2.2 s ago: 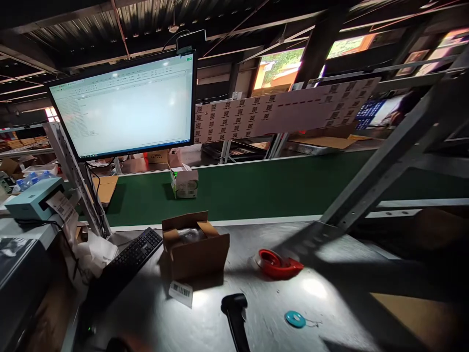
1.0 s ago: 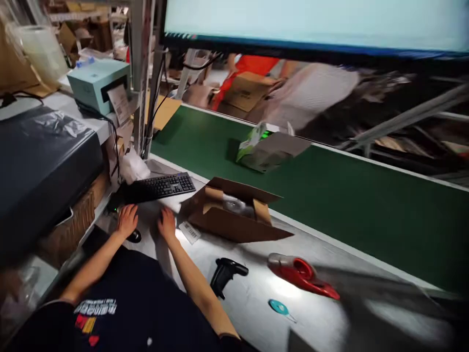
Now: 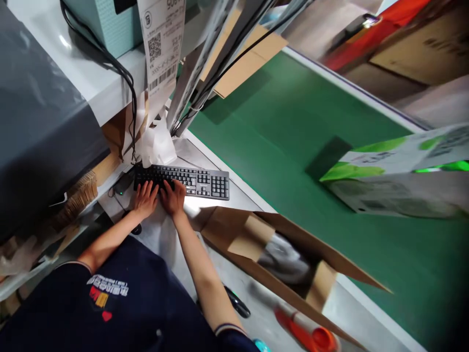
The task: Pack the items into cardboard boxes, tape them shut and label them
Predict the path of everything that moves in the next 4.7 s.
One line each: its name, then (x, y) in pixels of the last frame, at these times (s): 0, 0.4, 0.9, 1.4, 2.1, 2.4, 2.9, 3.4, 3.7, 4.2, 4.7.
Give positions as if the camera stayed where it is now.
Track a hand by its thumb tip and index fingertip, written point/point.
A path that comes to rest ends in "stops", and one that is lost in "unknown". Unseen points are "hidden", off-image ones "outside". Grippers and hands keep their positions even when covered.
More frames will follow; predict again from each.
right hand: (162, 189)/(163, 182) (167, 191)/(170, 185) (167, 197)/(167, 187) (172, 191)/(169, 183) (159, 196)/(158, 188) (160, 198)/(160, 189) (169, 185)/(169, 178) (162, 192)/(162, 186) (174, 190)/(177, 185) (173, 190)/(175, 183) (158, 189)/(160, 183)

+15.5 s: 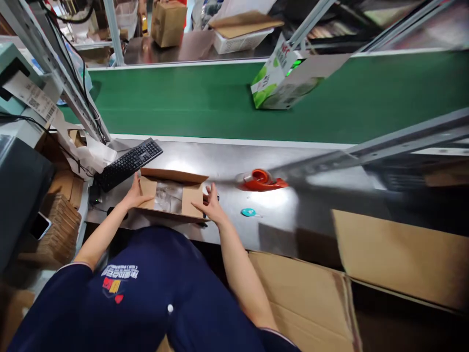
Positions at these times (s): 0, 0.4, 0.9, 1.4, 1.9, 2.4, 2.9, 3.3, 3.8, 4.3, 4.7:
small brown cardboard box: (171, 196) (172, 202) (170, 198) (167, 200) (184, 199) (193, 202) (188, 200) (182, 198) (189, 197) (185, 204) (181, 200)
orange tape dispenser: (262, 181) (262, 181) (262, 181) (262, 181) (262, 181) (280, 178) (254, 215) (209, 205) (188, 201) stops
left hand: (154, 196)/(139, 172) (141, 202)/(152, 191) (147, 191)/(147, 186) (145, 190)/(143, 187) (163, 187)/(157, 181) (170, 206)/(166, 191) (170, 207)/(169, 193) (171, 205)/(170, 196) (170, 201)/(173, 194) (169, 197)/(161, 186) (160, 190)/(159, 190)
right hand: (193, 200)/(210, 180) (210, 211)/(196, 201) (198, 200)/(198, 197) (206, 204)/(214, 198) (261, 191)/(258, 194) (276, 176)/(274, 169) (280, 213)/(249, 208) (215, 186)/(208, 202) (190, 201)/(195, 201) (191, 204)/(193, 208) (189, 204)/(193, 208)

